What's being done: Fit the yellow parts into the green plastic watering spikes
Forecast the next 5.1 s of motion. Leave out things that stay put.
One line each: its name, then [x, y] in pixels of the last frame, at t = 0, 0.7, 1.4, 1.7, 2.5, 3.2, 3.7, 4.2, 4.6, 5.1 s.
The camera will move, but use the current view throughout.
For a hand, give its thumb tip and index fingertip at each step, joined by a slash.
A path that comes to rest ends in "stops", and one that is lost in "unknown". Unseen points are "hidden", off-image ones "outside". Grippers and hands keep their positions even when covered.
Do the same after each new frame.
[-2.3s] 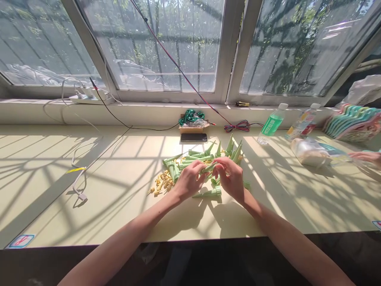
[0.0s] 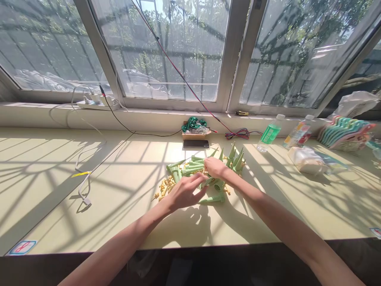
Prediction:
green plastic watering spike: [207, 183] [204, 143] [211, 134] [209, 134] [207, 137] [211, 137] [210, 137] stops
small yellow valve part: hidden [210, 146] [216, 138] [215, 139] [212, 141] [216, 143] [215, 147] stops
left hand: [205, 186]/[208, 183] [209, 151]/[207, 150] [219, 143]/[217, 142] [218, 144]/[216, 141] [215, 142]/[210, 143] [221, 146]/[216, 144] [220, 145]/[214, 143] [221, 146]/[214, 145] [220, 146]/[214, 145] [220, 148]/[212, 147]
right hand: [209, 169]/[207, 171] [215, 147]/[214, 151] [220, 140]/[220, 141] [220, 142]/[215, 144] [218, 144]/[212, 147] [220, 150]/[216, 150] [218, 150]/[214, 152] [216, 148]/[213, 150] [217, 149]/[213, 150] [214, 151]/[212, 153]

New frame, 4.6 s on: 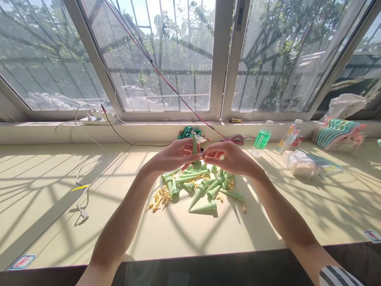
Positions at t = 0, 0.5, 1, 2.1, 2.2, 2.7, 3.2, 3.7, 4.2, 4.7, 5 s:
green plastic watering spike: [195, 150] [197, 152] [197, 156] [194, 162] [194, 162] [194, 161] [194, 160] stops
small yellow valve part: [201, 156] [202, 157] hidden [200, 169] [200, 170] [201, 170] [200, 169] stops
left hand: [205, 159]/[201, 157] [205, 160]/[200, 159] [206, 162]/[201, 158] [201, 167]/[201, 153] [201, 167]/[201, 153] [202, 166]/[201, 153] [201, 165]/[201, 152] [200, 165]/[202, 150] [199, 161]/[199, 146] stops
right hand: [204, 160]/[201, 161] [203, 162]/[202, 163] [202, 165]/[202, 169] [204, 173]/[206, 176] [204, 173]/[206, 176] [204, 172]/[208, 177] [203, 169]/[206, 176] [204, 168]/[210, 178] [201, 166]/[202, 167] [203, 167]/[203, 167] [204, 165]/[206, 169]

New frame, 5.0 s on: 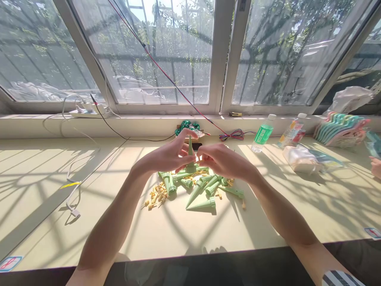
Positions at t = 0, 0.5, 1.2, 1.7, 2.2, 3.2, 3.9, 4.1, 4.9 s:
small yellow valve part: [197, 162] [198, 155] stops
right hand: [202, 161]/[204, 165] [201, 161]/[204, 169] [197, 157]/[198, 162] [198, 159]/[200, 164] [197, 159]/[200, 162] [200, 159]/[202, 165] [198, 155]/[200, 161] [199, 154]/[202, 162] [198, 157]/[198, 158]

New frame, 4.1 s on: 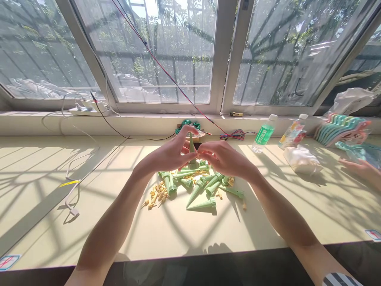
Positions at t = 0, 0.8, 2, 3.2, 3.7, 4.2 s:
right hand: [200, 154]/[203, 162] [199, 156]/[199, 158] [204, 159]/[205, 161] [200, 157]/[200, 160] [199, 156]/[199, 153] [198, 153]/[199, 155]

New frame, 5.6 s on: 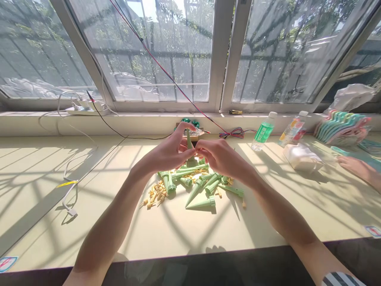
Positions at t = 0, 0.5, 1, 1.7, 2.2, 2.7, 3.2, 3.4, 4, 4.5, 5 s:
left hand: [200, 153]/[198, 135] [197, 152]/[196, 134] [196, 153]/[195, 134] [199, 152]/[197, 135] [199, 152]/[197, 133] [198, 150]/[195, 131] [202, 149]/[197, 131] [202, 152]/[198, 133] [194, 148]/[192, 129] [196, 149]/[194, 131] [198, 150]/[195, 132]
right hand: [200, 151]/[197, 157] [198, 155]/[196, 153] [201, 155]/[199, 157] [202, 157]/[201, 162] [204, 158]/[200, 163] [197, 151]/[198, 157] [199, 152]/[200, 157] [199, 152]/[202, 158] [199, 156]/[194, 155] [201, 155]/[190, 154] [202, 154]/[191, 159]

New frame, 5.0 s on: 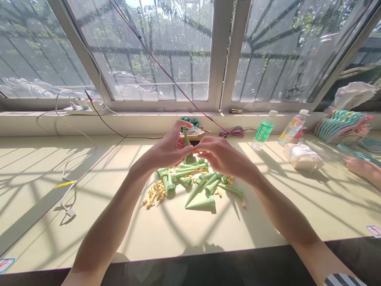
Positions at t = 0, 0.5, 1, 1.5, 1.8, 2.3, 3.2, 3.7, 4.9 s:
left hand: [198, 150]/[194, 131] [201, 154]/[199, 134] [197, 151]/[196, 132] [198, 150]/[196, 133] [201, 154]/[199, 133] [200, 154]/[201, 135] [193, 145]/[191, 127] [198, 149]/[195, 130] [199, 147]/[195, 131]
right hand: [201, 153]/[190, 159] [201, 150]/[200, 157] [198, 153]/[197, 152] [202, 154]/[201, 157] [201, 156]/[202, 162] [200, 158]/[203, 166] [202, 151]/[191, 150] [199, 152]/[194, 156] [201, 152]/[199, 157]

